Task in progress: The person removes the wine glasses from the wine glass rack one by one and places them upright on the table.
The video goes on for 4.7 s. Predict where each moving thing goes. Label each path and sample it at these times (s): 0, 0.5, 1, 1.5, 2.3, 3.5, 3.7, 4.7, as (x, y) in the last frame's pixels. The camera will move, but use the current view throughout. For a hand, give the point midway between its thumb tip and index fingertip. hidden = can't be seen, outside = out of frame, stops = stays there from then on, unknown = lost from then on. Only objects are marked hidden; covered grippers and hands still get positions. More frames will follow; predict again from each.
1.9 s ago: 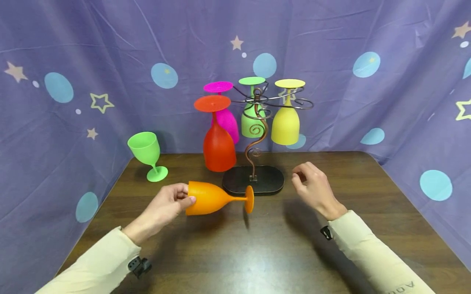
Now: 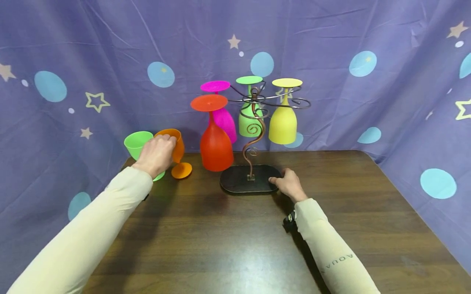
left hand: (165, 151) (169, 153) (172, 148) (186, 153) (210, 178) (217, 183) stops
right hand: (271, 175) (270, 177) (270, 178) (271, 178) (271, 179) (285, 159) (299, 136) (275, 88)

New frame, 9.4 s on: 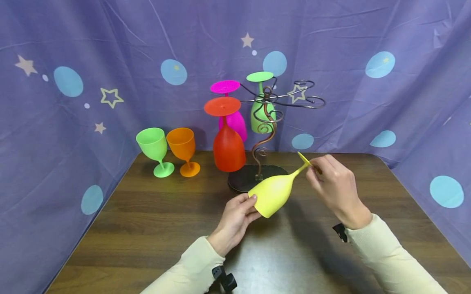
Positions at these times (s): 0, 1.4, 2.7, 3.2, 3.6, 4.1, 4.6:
yellow wine glass: (275, 191) (203, 189) (166, 166) (167, 167) (168, 167) (175, 188) (175, 188)
left hand: (254, 196) (185, 192) (158, 168) (158, 167) (157, 168) (172, 141) (213, 115)
right hand: (307, 167) (291, 172) (283, 176) stops

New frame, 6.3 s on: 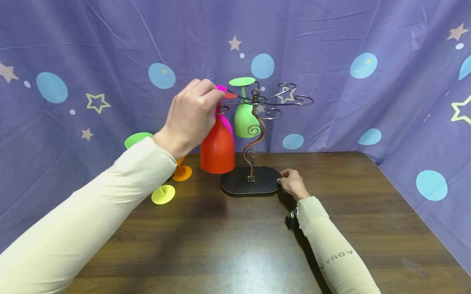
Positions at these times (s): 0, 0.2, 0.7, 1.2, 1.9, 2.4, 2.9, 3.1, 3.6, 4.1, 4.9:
red wine glass: (218, 145) (222, 147) (234, 148) (238, 161) (210, 177) (225, 201) (241, 196) (248, 197) (267, 185) (315, 153) (340, 144)
left hand: (212, 99) (216, 100) (230, 100) (226, 108) (167, 134) (184, 175) (210, 193) (218, 196) (226, 194) (218, 185) (218, 183)
right hand: (274, 177) (274, 178) (274, 177) (274, 177) (278, 169) (261, 187) (245, 218) (249, 214) (270, 200) (315, 158) (339, 141)

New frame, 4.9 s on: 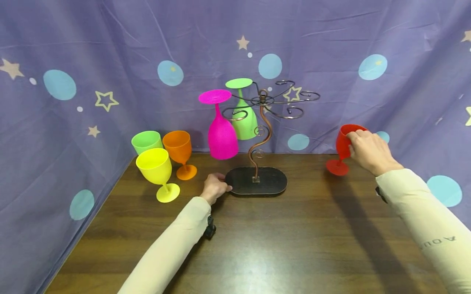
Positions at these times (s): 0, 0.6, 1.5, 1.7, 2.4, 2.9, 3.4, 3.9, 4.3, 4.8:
left hand: (222, 183) (223, 183) (223, 183) (222, 183) (222, 183) (223, 183) (222, 183) (210, 164) (198, 104) (209, 96)
right hand: (346, 143) (349, 147) (345, 143) (334, 146) (294, 167) (283, 175) (277, 179) stops

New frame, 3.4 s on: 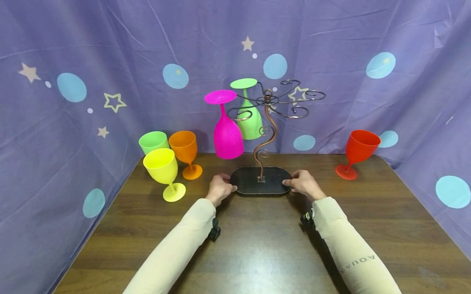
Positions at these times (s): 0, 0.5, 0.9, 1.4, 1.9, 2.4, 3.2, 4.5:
magenta wine glass: (227, 133) (227, 133) (227, 133) (225, 135) (224, 127) (231, 136) (213, 148) (244, 195)
left hand: (228, 183) (215, 164) (203, 105) (214, 97) (216, 88) (225, 91) (191, 102) (213, 169)
right hand: (282, 180) (283, 181) (283, 181) (283, 181) (283, 180) (283, 181) (283, 180) (260, 211)

